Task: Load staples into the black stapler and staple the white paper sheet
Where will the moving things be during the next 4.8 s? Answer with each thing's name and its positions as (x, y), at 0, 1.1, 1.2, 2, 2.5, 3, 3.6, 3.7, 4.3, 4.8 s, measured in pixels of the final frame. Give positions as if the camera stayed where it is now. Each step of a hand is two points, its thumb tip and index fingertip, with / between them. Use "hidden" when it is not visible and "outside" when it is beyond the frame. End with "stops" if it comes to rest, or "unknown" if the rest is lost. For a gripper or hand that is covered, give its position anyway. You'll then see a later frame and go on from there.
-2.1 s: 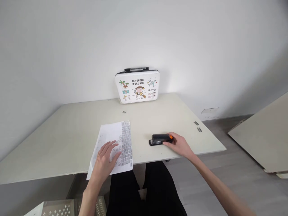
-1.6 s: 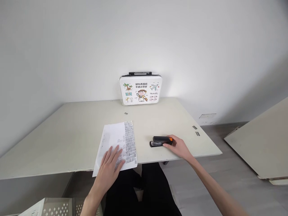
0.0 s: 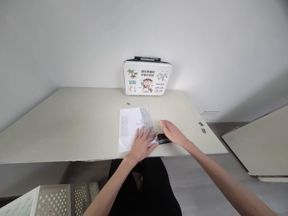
black stapler: (163, 139) (162, 140) (161, 140) (162, 140) (161, 140) (161, 141) (176, 137) (177, 137) (169, 138) (176, 129)
right hand: (162, 122)/(160, 129) (157, 125)/(156, 130) (157, 125)/(155, 130) (158, 124)/(157, 131) (157, 125)/(155, 130) (156, 126)/(155, 129) (153, 128)/(153, 125) (155, 127)/(153, 124) (169, 141)/(170, 136) (177, 133)/(179, 132)

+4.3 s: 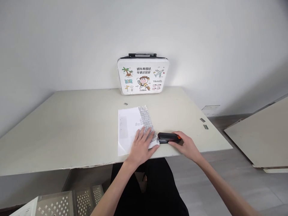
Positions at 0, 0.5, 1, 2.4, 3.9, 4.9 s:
black stapler: (170, 138) (178, 128) (185, 125) (139, 132) (136, 134) (130, 141)
white printed paper sheet: (135, 130) (137, 129) (163, 124) (185, 124) stops
left hand: (158, 146)/(157, 131) (130, 141)/(129, 128) (165, 139)/(163, 128) (122, 134)/(124, 133) (106, 132)/(110, 130) (113, 135)/(115, 134)
right hand: (170, 141)/(171, 136) (178, 133)/(180, 131) (183, 130)/(185, 128) (143, 135)/(144, 131) (140, 137)/(141, 133) (151, 140)/(137, 143)

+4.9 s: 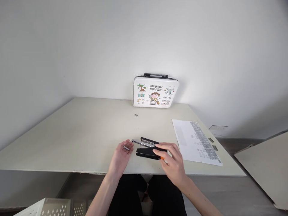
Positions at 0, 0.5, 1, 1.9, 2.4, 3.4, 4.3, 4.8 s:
black stapler: (149, 149) (146, 143) (131, 119) (130, 116) stops
single metal staple strip: (126, 148) (122, 148) (118, 147) (156, 142) (222, 147) (227, 150) stops
left hand: (126, 142)/(128, 142) (137, 151)/(140, 146) (117, 141)/(119, 138) (120, 138)/(126, 137) (122, 138)/(126, 136) (127, 139)/(119, 145) (123, 145)/(118, 146) (124, 146)/(118, 147)
right hand: (165, 152)/(153, 152) (153, 146)/(151, 143) (132, 122)/(135, 119) (156, 145)/(156, 144) (224, 149)/(223, 149) (168, 151)/(165, 154) (169, 150)/(166, 154) (179, 144)/(175, 143)

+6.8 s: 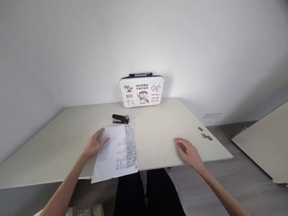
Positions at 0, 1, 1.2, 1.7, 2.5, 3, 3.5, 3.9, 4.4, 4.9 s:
bunch of spare staple strips: (203, 134) (203, 134) (203, 134) (203, 132) (156, 125) (132, 121) (131, 123) (133, 120) stops
left hand: (108, 137)/(104, 129) (107, 138)/(107, 132) (107, 138)/(107, 132) (107, 137)/(107, 132) (110, 139)/(109, 135) (110, 140)/(109, 137) (109, 140)/(109, 137) (109, 141)/(109, 137) (108, 138)/(108, 135) (115, 122)/(116, 121)
right hand: (178, 146)/(174, 143) (179, 147)/(175, 142) (189, 147)/(193, 137) (195, 136)/(209, 130) (148, 123)/(145, 121) (135, 114)/(133, 118) (132, 111)/(128, 118) (141, 119)/(138, 120) (169, 145)/(163, 146) (170, 144)/(166, 148)

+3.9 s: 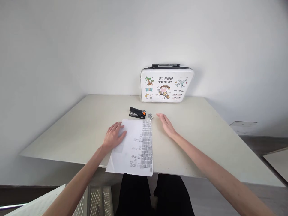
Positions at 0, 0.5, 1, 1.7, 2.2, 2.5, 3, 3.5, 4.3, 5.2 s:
black stapler: (137, 113) (137, 113) (137, 113) (136, 108) (180, 140) (188, 146) (186, 147) stops
left hand: (125, 132)/(124, 128) (124, 129)/(124, 126) (134, 114)/(134, 112) (135, 109)/(134, 109) (176, 141)/(178, 137) (186, 147)/(186, 144) (178, 150)/(175, 145) (177, 149)/(174, 148) (172, 147)/(170, 147) (154, 115)/(153, 116)
right hand: (162, 115)/(157, 115) (195, 150)/(186, 149) (197, 149)/(189, 152) (196, 147)/(190, 152) (206, 143)/(196, 141) (207, 143)/(196, 141) (204, 144)/(194, 142) (203, 145)/(193, 143) (189, 151)/(188, 143) (190, 150)/(189, 143)

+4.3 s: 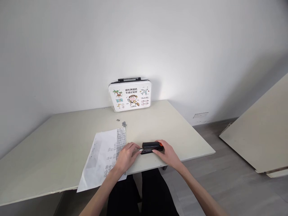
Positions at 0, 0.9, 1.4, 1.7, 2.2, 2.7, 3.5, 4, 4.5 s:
white printed paper sheet: (105, 158) (105, 158) (105, 158) (105, 158) (105, 158) (105, 158) (105, 158) (106, 157) (113, 156)
single metal staple strip: hidden hidden (134, 129) (133, 142) (138, 149) (138, 150) hidden hidden hidden
left hand: (140, 150)/(140, 150) (127, 126)/(127, 127) (133, 129)/(134, 129) (134, 142)/(135, 141) (139, 149)/(140, 150) (137, 153)/(138, 151) (147, 150)/(144, 150) (130, 165)/(129, 154) (128, 172)/(128, 157)

